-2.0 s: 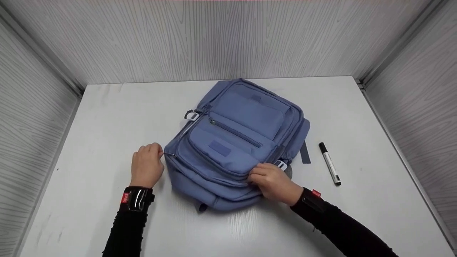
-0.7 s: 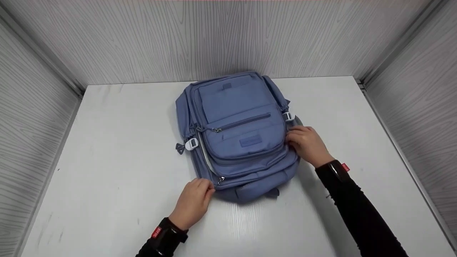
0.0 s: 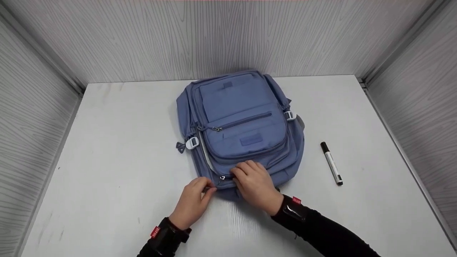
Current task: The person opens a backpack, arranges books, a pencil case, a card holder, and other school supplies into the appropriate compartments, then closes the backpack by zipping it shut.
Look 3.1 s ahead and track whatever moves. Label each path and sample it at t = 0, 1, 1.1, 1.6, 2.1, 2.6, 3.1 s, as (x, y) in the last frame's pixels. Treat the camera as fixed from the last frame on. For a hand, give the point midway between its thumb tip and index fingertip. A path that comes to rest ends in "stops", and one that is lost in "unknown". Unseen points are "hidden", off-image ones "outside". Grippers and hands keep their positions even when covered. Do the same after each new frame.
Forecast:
left hand: (212, 185) (184, 138) (181, 133) (177, 115) (177, 120) (196, 112) (199, 119)

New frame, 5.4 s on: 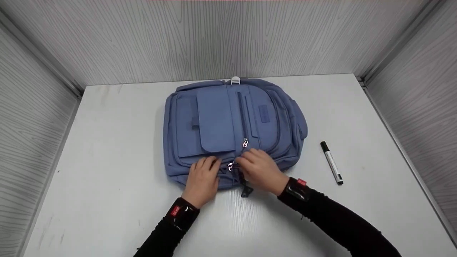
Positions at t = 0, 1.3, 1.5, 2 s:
right hand: (237, 157) (264, 155) (276, 149) (291, 133)

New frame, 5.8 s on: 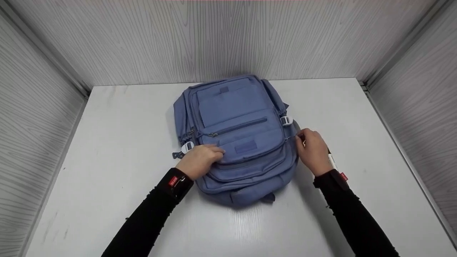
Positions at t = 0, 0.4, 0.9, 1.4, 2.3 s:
left hand: (215, 154) (235, 153) (255, 146) (251, 150) (247, 152)
right hand: (294, 133) (294, 135) (295, 136) (294, 133) (281, 99)

